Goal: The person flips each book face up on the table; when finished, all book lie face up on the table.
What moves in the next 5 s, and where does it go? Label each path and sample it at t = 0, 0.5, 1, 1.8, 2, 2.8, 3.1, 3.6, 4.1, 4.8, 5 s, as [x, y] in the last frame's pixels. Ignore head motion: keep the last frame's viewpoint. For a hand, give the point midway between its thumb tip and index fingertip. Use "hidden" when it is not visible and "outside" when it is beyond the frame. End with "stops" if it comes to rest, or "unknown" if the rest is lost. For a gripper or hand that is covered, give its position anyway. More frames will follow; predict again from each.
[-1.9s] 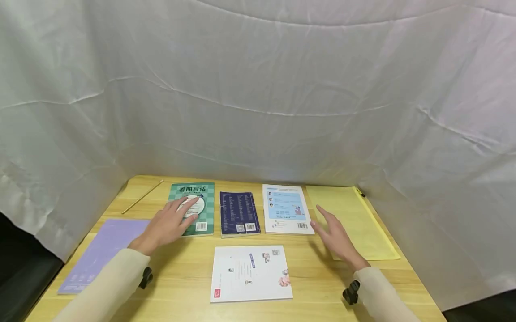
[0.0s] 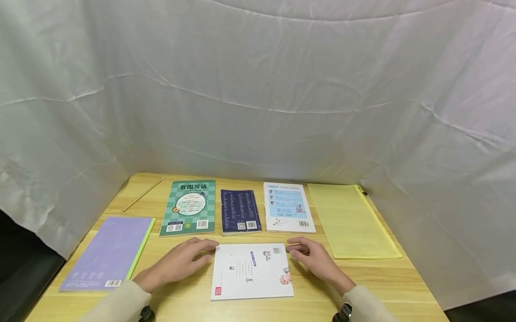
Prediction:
white book with cartoon father and son: [252, 271] [252, 271] [251, 269] [251, 265] [252, 264] [253, 253] [255, 251] [257, 248] [255, 244] [255, 239] [255, 237]
left hand: [217, 249] [219, 251] [215, 249] [215, 246] [216, 245] [221, 244] [222, 246] [220, 242] [217, 232] [215, 225] [215, 224]
right hand: [289, 247] [290, 249] [289, 246] [286, 247] [287, 246] [290, 241] [292, 240] [292, 239] [292, 239] [293, 235] [293, 233]

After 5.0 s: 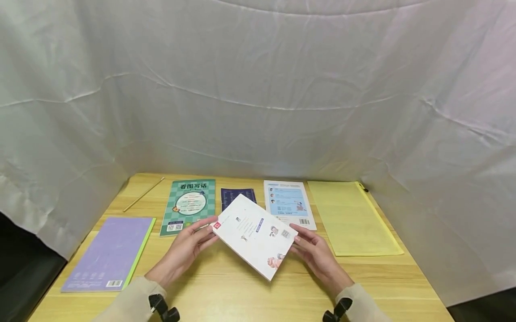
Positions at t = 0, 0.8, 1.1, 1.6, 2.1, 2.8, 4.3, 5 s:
white book with cartoon father and son: [255, 235] [255, 236] [254, 236] [254, 235] [254, 232] [252, 222] [254, 240] [255, 242]

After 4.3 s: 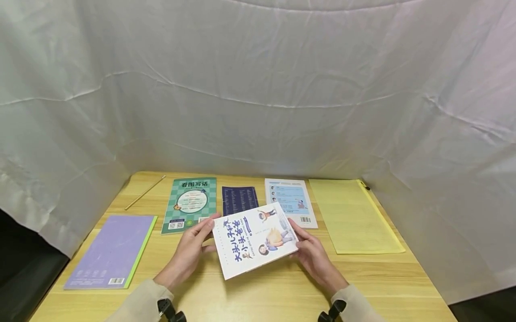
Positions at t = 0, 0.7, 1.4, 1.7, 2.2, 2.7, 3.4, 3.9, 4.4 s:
white book with cartoon father and son: [255, 238] [256, 240] [258, 242] [258, 248] [254, 260] [250, 262] stops
left hand: [218, 217] [217, 220] [222, 227] [223, 230] [221, 242] [218, 243] [218, 235] [225, 217] [245, 203]
right hand: [294, 232] [292, 227] [295, 228] [294, 231] [288, 240] [283, 241] [290, 231] [291, 206] [301, 194]

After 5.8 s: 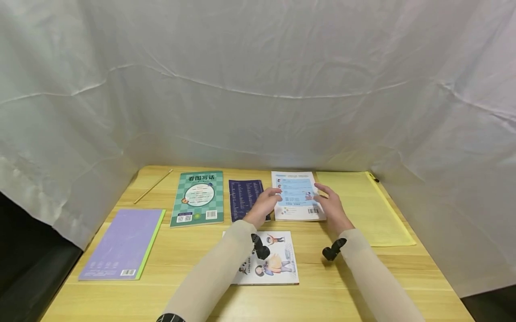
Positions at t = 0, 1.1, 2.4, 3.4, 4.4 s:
book with sunset front cover and light blue back: [297, 195] [299, 189] [292, 207] [285, 206] [284, 206]
left hand: [282, 193] [279, 194] [264, 201] [246, 194] [242, 195]
right hand: [316, 189] [322, 193] [324, 199] [327, 200] [328, 197]

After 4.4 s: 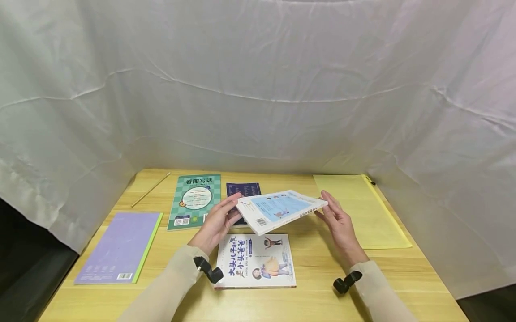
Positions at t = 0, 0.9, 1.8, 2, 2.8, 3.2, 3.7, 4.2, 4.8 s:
book with sunset front cover and light blue back: [281, 208] [285, 199] [287, 197] [286, 198] [285, 206] [285, 208] [284, 210] [280, 209] [278, 209]
left hand: [239, 197] [248, 192] [246, 189] [245, 190] [242, 194] [244, 199] stops
right hand: [324, 200] [331, 201] [331, 199] [331, 198] [329, 199] [328, 202] [323, 205] [319, 209] [316, 211]

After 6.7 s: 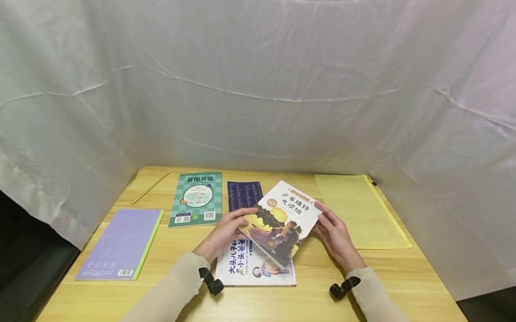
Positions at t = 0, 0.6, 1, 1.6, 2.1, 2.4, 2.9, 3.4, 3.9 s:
book with sunset front cover and light blue back: [281, 223] [285, 227] [285, 220] [287, 207] [293, 202] [296, 202] stops
left hand: [253, 215] [262, 224] [264, 221] [268, 212] [276, 209] [281, 210] [289, 211] [295, 207] [292, 209]

